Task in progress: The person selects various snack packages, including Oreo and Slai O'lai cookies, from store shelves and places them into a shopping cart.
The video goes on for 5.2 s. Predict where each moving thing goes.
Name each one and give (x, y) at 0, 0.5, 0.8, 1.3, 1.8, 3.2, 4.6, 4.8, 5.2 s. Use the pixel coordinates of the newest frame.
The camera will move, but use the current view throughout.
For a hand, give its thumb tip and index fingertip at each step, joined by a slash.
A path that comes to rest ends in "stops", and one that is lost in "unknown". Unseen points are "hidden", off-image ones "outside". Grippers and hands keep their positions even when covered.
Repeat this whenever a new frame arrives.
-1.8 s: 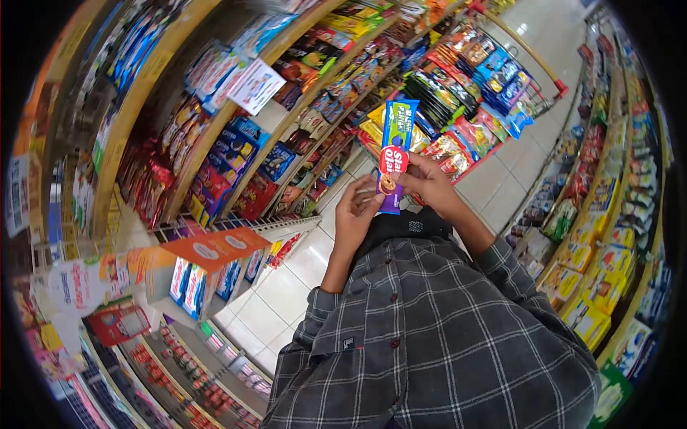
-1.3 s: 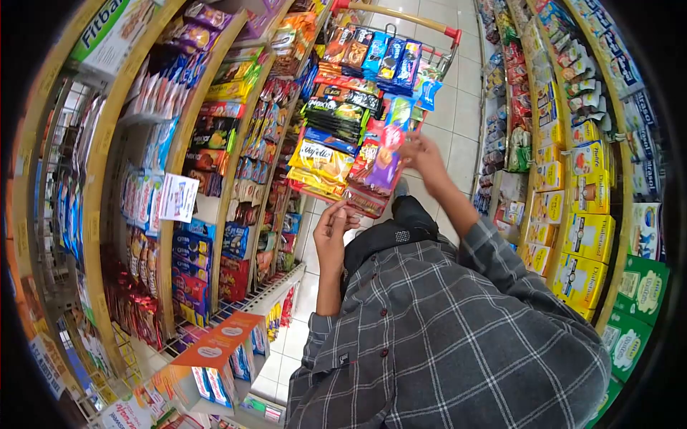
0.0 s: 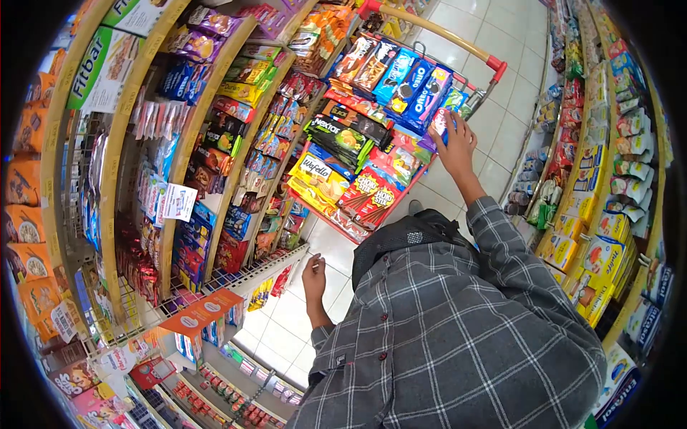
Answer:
left hand: (323, 260)/(319, 254) (227, 255)/(222, 249) (199, 256)/(185, 254) (202, 276)/(183, 277) (190, 272)/(182, 272) (363, 240)/(354, 223) (238, 264)/(233, 256) (221, 263)/(215, 257) (203, 267)/(185, 266)
right hand: (433, 133)/(449, 114) (445, 223)/(451, 221) (427, 264)/(432, 262) (414, 265)/(416, 263) (413, 252)/(412, 247) (443, 125)/(449, 108) (428, 219)/(428, 222) (429, 266)/(432, 257) (402, 274)/(405, 269)

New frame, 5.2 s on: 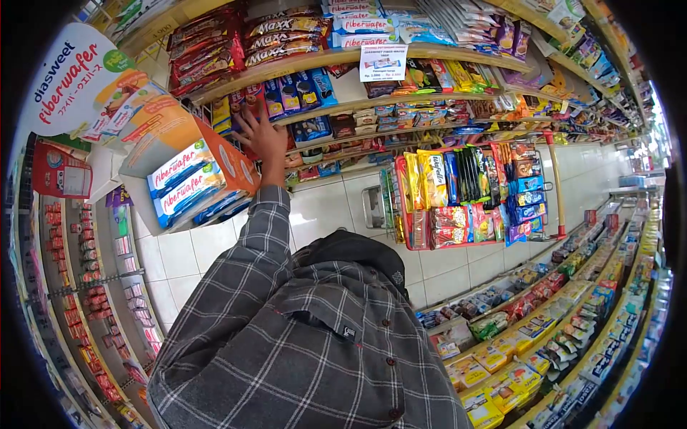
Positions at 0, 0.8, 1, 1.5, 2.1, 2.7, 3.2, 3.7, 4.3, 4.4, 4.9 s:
purple Slai O'lai cookie pack: (237, 107) (238, 110) (237, 114) (235, 107) (379, 161) (406, 213) (401, 223) (478, 252) (533, 235) (529, 231) (527, 228)
left hand: (272, 124)/(259, 100) (256, 132)/(238, 114) (248, 128)/(235, 121) (243, 117)/(237, 113) (369, 197)/(379, 188) (371, 202)/(376, 188) (369, 204)/(370, 201) (481, 222)/(478, 214) (439, 240)/(431, 234) (442, 247)/(433, 241) (450, 262)/(441, 257)
right hand: (404, 295)/(404, 293) (403, 294)/(401, 295) (404, 298)/(402, 297) (407, 302)/(405, 302) (451, 252)/(444, 251) (420, 240)/(412, 230) (443, 240)/(440, 230) (507, 267)/(506, 253) (536, 245)/(539, 242) (532, 237)/(535, 235) (530, 234)/(539, 229)

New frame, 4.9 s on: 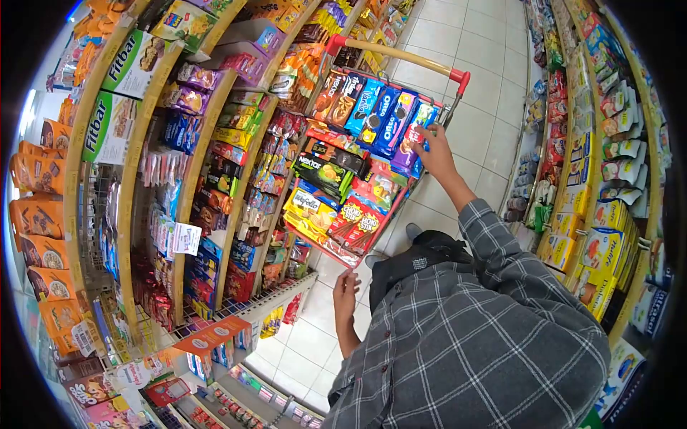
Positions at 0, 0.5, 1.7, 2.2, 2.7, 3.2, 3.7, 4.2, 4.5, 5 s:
purple Slai O'lai cookie pack: hidden hidden (201, 299) (201, 299) (204, 300) (209, 301) (214, 306) (236, 313) (218, 286) (296, 253)
left hand: (351, 274)/(352, 270) (344, 268)/(343, 262) (211, 304)/(215, 301) (214, 301)/(218, 297) (216, 306)/(217, 302) (221, 308)/(226, 303) (222, 309)/(228, 306) (245, 313)/(248, 306) (247, 294)/(239, 281) (272, 276)/(271, 260)
right hand: (414, 145)/(418, 127) (415, 169)/(423, 144) (413, 207)/(430, 197) (444, 241)/(454, 233) (418, 231)/(425, 223) (418, 241)/(423, 237) (413, 245)/(415, 242) (396, 238)/(398, 239) (283, 251)/(281, 244) (326, 229)/(317, 221)

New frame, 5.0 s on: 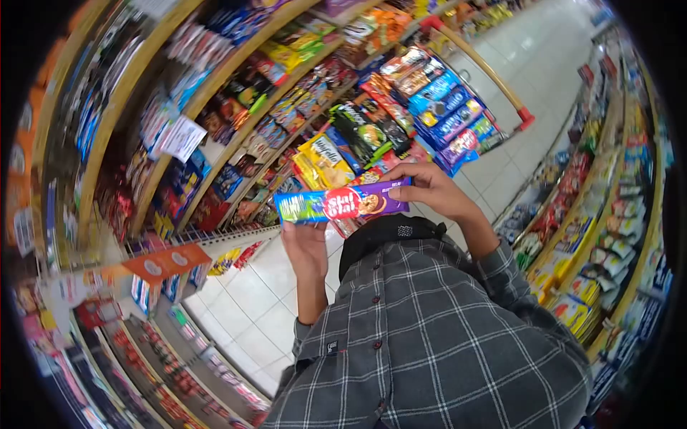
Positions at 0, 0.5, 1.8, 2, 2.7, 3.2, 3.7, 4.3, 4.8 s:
purple Slai O'lai cookie pack: (342, 203) (440, 185) (473, 139) (470, 137) stops
red Slai O'lai cookie pack: (171, 203) (171, 203) (171, 203) (171, 203) (171, 203) (171, 203) (171, 203) (196, 206) (298, 197)
left hand: (295, 219)/(296, 199) (399, 203)/(395, 196) (404, 196)/(408, 193) (405, 198)/(409, 194) (300, 199)/(305, 191) (198, 232)/(201, 227) (174, 209)/(183, 207) (205, 230)/(207, 223) (281, 234)/(288, 239)
right hand: (394, 190)/(381, 178) (475, 158)/(470, 154) (475, 142)/(492, 134) (471, 143)/(484, 135) (479, 155)/(483, 148) (461, 208)/(461, 212) (443, 246)/(445, 242) (356, 213)/(360, 210) (303, 187)/(301, 185)

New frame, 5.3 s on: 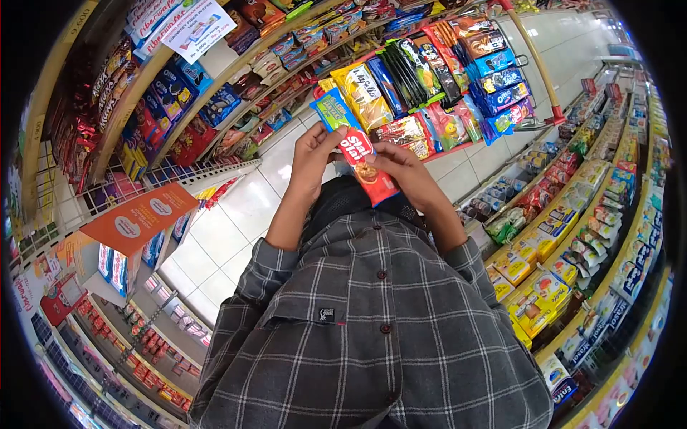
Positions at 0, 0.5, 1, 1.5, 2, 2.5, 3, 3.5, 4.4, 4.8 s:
red Slai O'lai cookie pack: (355, 148) (356, 145) (409, 63) (408, 50) (405, 49) (433, 87) (462, 63) (447, 64) stops
left hand: (342, 129)/(347, 126) (344, 131)/(346, 127) (334, 134)/(343, 130) (340, 131)/(347, 130) (380, 58)/(376, 59) (434, 138)/(433, 135) (459, 77)/(456, 50) (462, 80)/(451, 52) (466, 80)/(459, 50) (335, 145)/(319, 127)
right hand: (370, 158)/(363, 153) (374, 155)/(371, 151) (420, 59)/(417, 62) (407, 54)/(419, 60) (416, 54)/(435, 44) (453, 101)/(450, 89) (492, 113)/(487, 101) (496, 165)/(492, 160) (514, 159)/(510, 154) unknown

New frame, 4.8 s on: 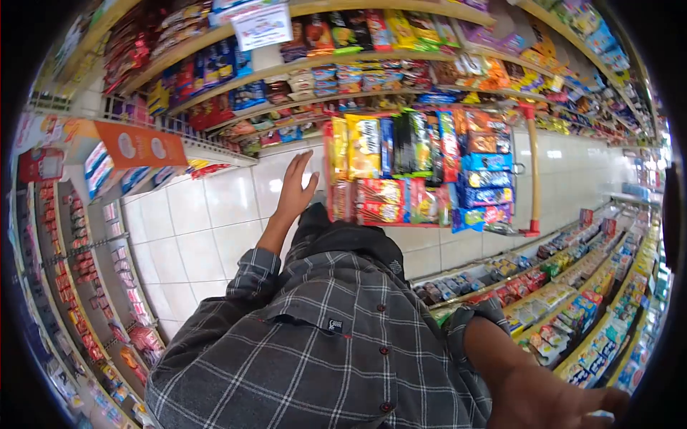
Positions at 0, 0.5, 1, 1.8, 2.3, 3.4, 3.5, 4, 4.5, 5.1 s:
red Slai O'lai cookie pack: hidden (174, 85) (179, 79) (377, 184) (448, 197) (453, 148) stops
left hand: (317, 174)/(312, 154) (208, 105)/(200, 96) (189, 68)/(183, 77) (363, 228)/(367, 208) (438, 197)/(436, 191) (447, 147)/(441, 139) (447, 145)/(441, 138) (415, 151)/(413, 159) (259, 117)/(261, 109) (194, 78)/(184, 82)

